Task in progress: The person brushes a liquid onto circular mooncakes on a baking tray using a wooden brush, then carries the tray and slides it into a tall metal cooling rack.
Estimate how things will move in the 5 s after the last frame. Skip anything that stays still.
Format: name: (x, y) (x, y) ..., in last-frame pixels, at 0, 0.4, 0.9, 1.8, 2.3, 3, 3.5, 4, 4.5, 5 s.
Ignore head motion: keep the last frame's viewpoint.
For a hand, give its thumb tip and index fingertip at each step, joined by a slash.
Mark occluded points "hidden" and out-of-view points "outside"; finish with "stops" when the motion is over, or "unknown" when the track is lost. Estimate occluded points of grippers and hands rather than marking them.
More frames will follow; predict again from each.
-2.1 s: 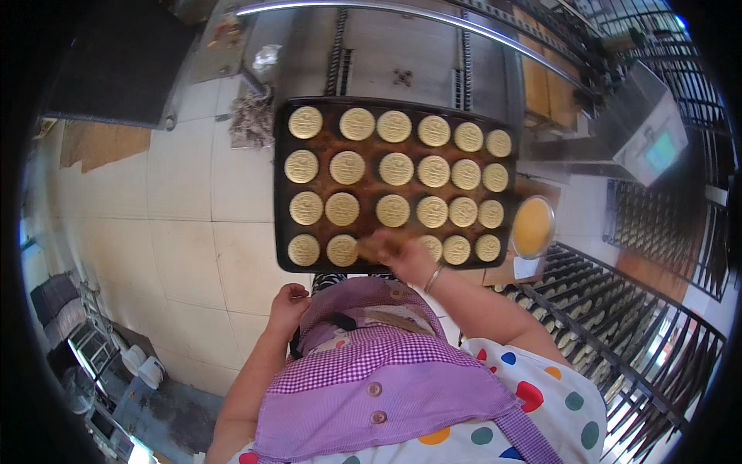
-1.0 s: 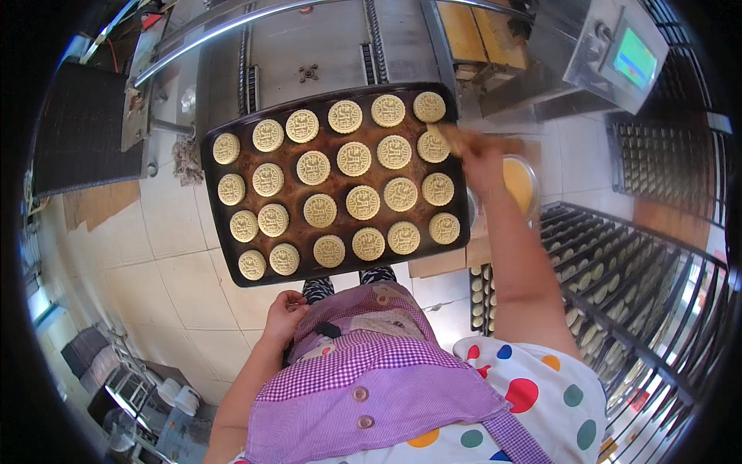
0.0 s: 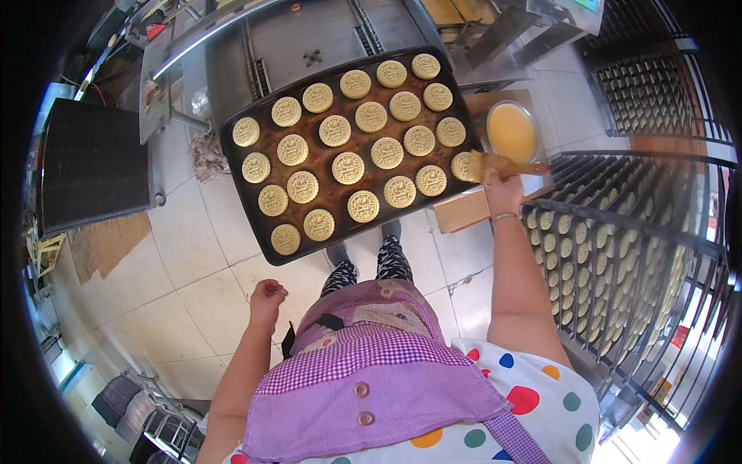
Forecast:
wooden pastry brush: (507, 168) (460, 176) hidden hidden hidden (299, 123) stops
black baking tray of mooncakes: (357, 151) (357, 151) (357, 142) (376, 219) (447, 309) (456, 286) (569, 219) (576, 205) stops
left hand: (283, 292)/(277, 283) (245, 246)/(251, 249) (251, 229)/(251, 235) (215, 240)/(233, 234) (191, 149)/(256, 153) (256, 65)/(312, 61) (424, 32)/(439, 29) (431, 36)/(447, 33) (429, 23)/(445, 29) (434, 4)/(451, 12)
right hand: (482, 170)/(489, 166) (456, 175)/(464, 162) (491, 176)/(474, 177) (506, 273)/(486, 272) (442, 443)/(479, 425) (410, 442)/(447, 429) (525, 389)/(535, 385) (532, 382)/(540, 376) (534, 378)/(542, 374) (537, 375)/(546, 372)

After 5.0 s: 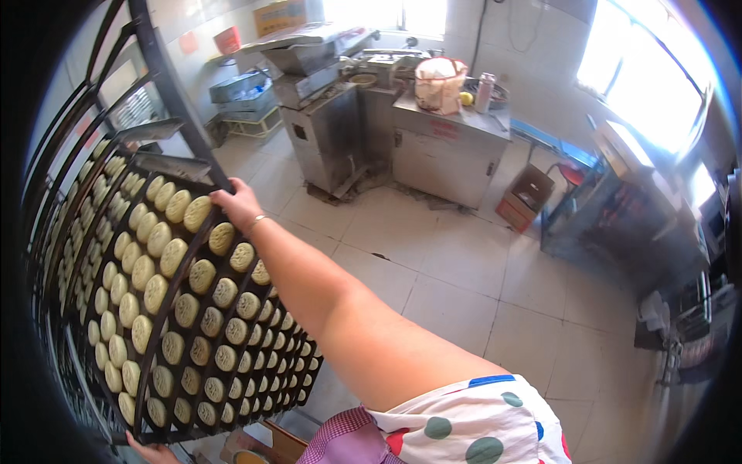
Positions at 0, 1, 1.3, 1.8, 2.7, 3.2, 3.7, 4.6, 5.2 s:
left hand: (127, 430)/(130, 421) (123, 431)/(126, 423) (124, 429)/(131, 420) (128, 432)/(133, 421) outside (428, 456)/(422, 460) outside stops
right hand: (219, 194)/(226, 184) (218, 195)/(226, 184) (222, 194)/(231, 183) (221, 194)/(229, 184) (219, 193)/(224, 187) (231, 172)/(232, 172) stops

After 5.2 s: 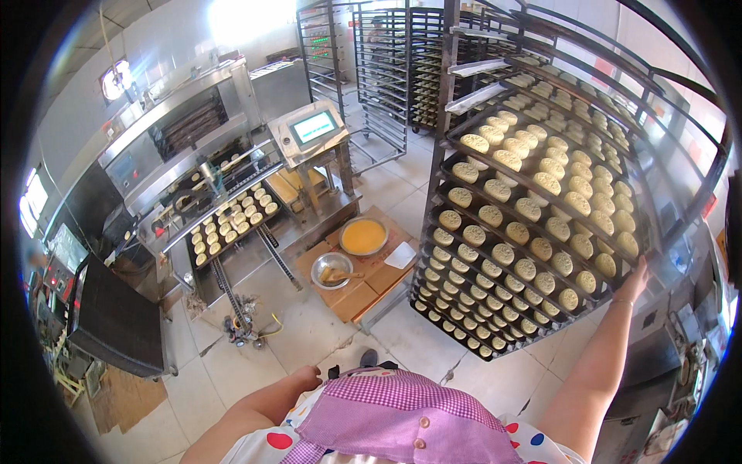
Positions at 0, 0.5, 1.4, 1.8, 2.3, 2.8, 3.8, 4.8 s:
left hand: (320, 381)/(319, 374) (324, 382)/(324, 375) (333, 363)/(332, 359) (340, 354)/(339, 351) (348, 347)/(348, 344) (326, 369)/(326, 367) (264, 360)/(264, 357) (272, 327)/(270, 325)
right hand: (644, 257)/(640, 257) (644, 257)/(641, 257) (641, 256)/(640, 260) (639, 255)/(638, 258) (638, 254)/(638, 259) (643, 259)/(640, 260) (387, 325)/(394, 322) (379, 290)/(391, 283)

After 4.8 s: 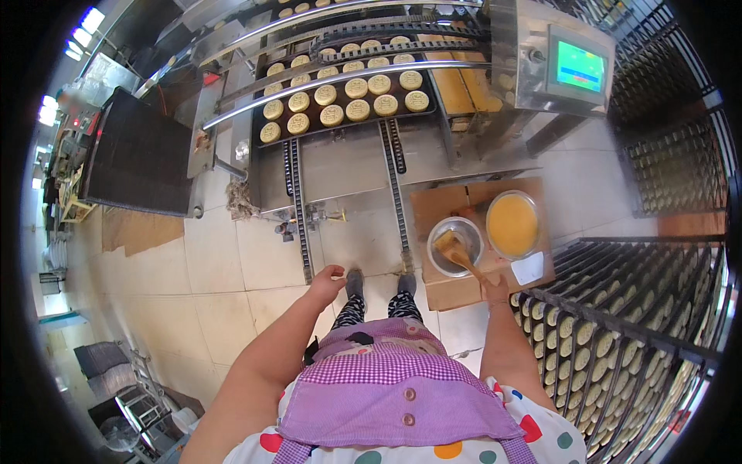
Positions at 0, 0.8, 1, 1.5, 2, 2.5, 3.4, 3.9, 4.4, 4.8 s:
wooden pastry brush: (463, 258) (480, 254) (479, 254) (501, 253) (540, 241) (523, 242) (395, 144) (325, 164) (301, 214) (416, 171)
black baking tray of mooncakes: (342, 89) (342, 89) (354, 170) (362, 203) (368, 199) (365, 209) (361, 223) stops
left hand: (344, 282)/(342, 272) (319, 221)/(320, 218) (322, 244)/(322, 242) (328, 286)/(325, 289) (320, 281)/(323, 280) (325, 294)/(330, 293) (304, 331)/(303, 326) stops
right hand: (483, 279)/(497, 275) (485, 261)/(490, 253) (477, 263)/(482, 252) (497, 258)/(498, 256) (535, 245)/(541, 250) (516, 249)/(525, 240) (398, 155)/(404, 147) (336, 170)/(342, 155) (307, 222)/(312, 210) (422, 183)/(432, 174)

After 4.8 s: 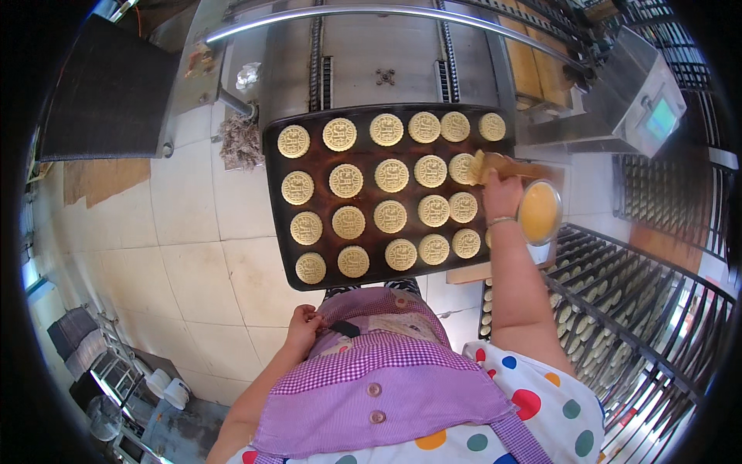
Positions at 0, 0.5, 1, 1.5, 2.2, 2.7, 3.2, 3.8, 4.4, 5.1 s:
wooden pastry brush: (512, 169) (532, 172) (560, 213) (549, 231) (542, 247) (498, 213) (385, 212) (363, 268) (448, 252) (299, 263)
left hand: (319, 317)/(315, 309) (338, 315)/(332, 306) (375, 316)/(369, 306) (384, 313)/(377, 300) (352, 321)/(344, 309) (323, 332)/(315, 322) (310, 330)/(302, 319) (307, 328)/(299, 316) (308, 324)/(300, 312) (303, 337)/(295, 328)
right hand: (489, 169)/(498, 160) (517, 171)/(524, 164) (550, 209)/(557, 201) (542, 228)/(543, 225) (526, 247)/(536, 231) (477, 212)/(483, 202) (381, 218)/(391, 199) (356, 274)/(362, 257) (440, 258)/(448, 244) (305, 276)/(303, 265)

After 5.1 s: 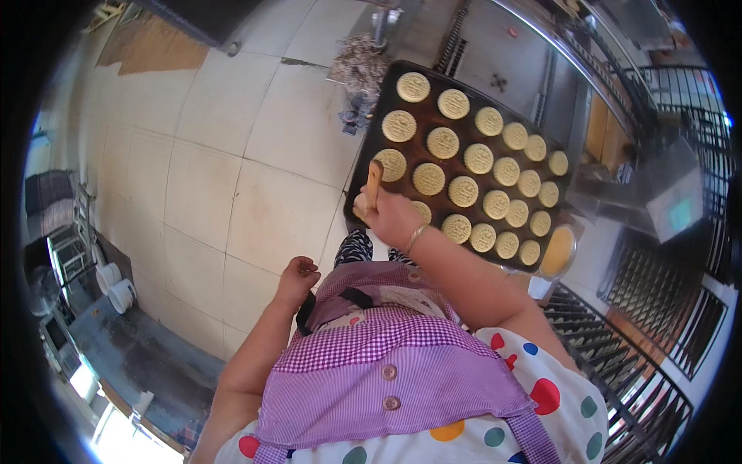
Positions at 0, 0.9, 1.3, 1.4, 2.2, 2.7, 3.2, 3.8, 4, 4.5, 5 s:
wooden pastry brush: (371, 191) (403, 196) (449, 199) (457, 223) (574, 179) (548, 278) (430, 231) (499, 251) (550, 298) hidden hidden
black baking tray of mooncakes: (466, 174) (466, 174) (466, 174) (466, 174) (466, 174) (466, 174) (466, 174) (466, 174) (466, 174) (465, 174) (449, 205)
left hand: (317, 275)/(310, 264) (320, 275)/(312, 265) (340, 270)/(332, 259) (345, 269)/(337, 257) (380, 267)/(371, 253) (362, 262)/(356, 248) (328, 251)/(324, 235) (302, 190)/(298, 185) (309, 164)/(307, 168) (323, 153)/(327, 161) (318, 167)/(325, 175)
right hand: (373, 206)/(373, 196) (403, 192)/(404, 183) (446, 200)/(439, 192) (460, 215)/(454, 205) (566, 182)/(567, 176) (537, 269)/(542, 261) (423, 234)/(427, 222) (501, 251)/(506, 245) (542, 287)/(543, 284) (526, 269)/(511, 263) (533, 282)/(523, 276)

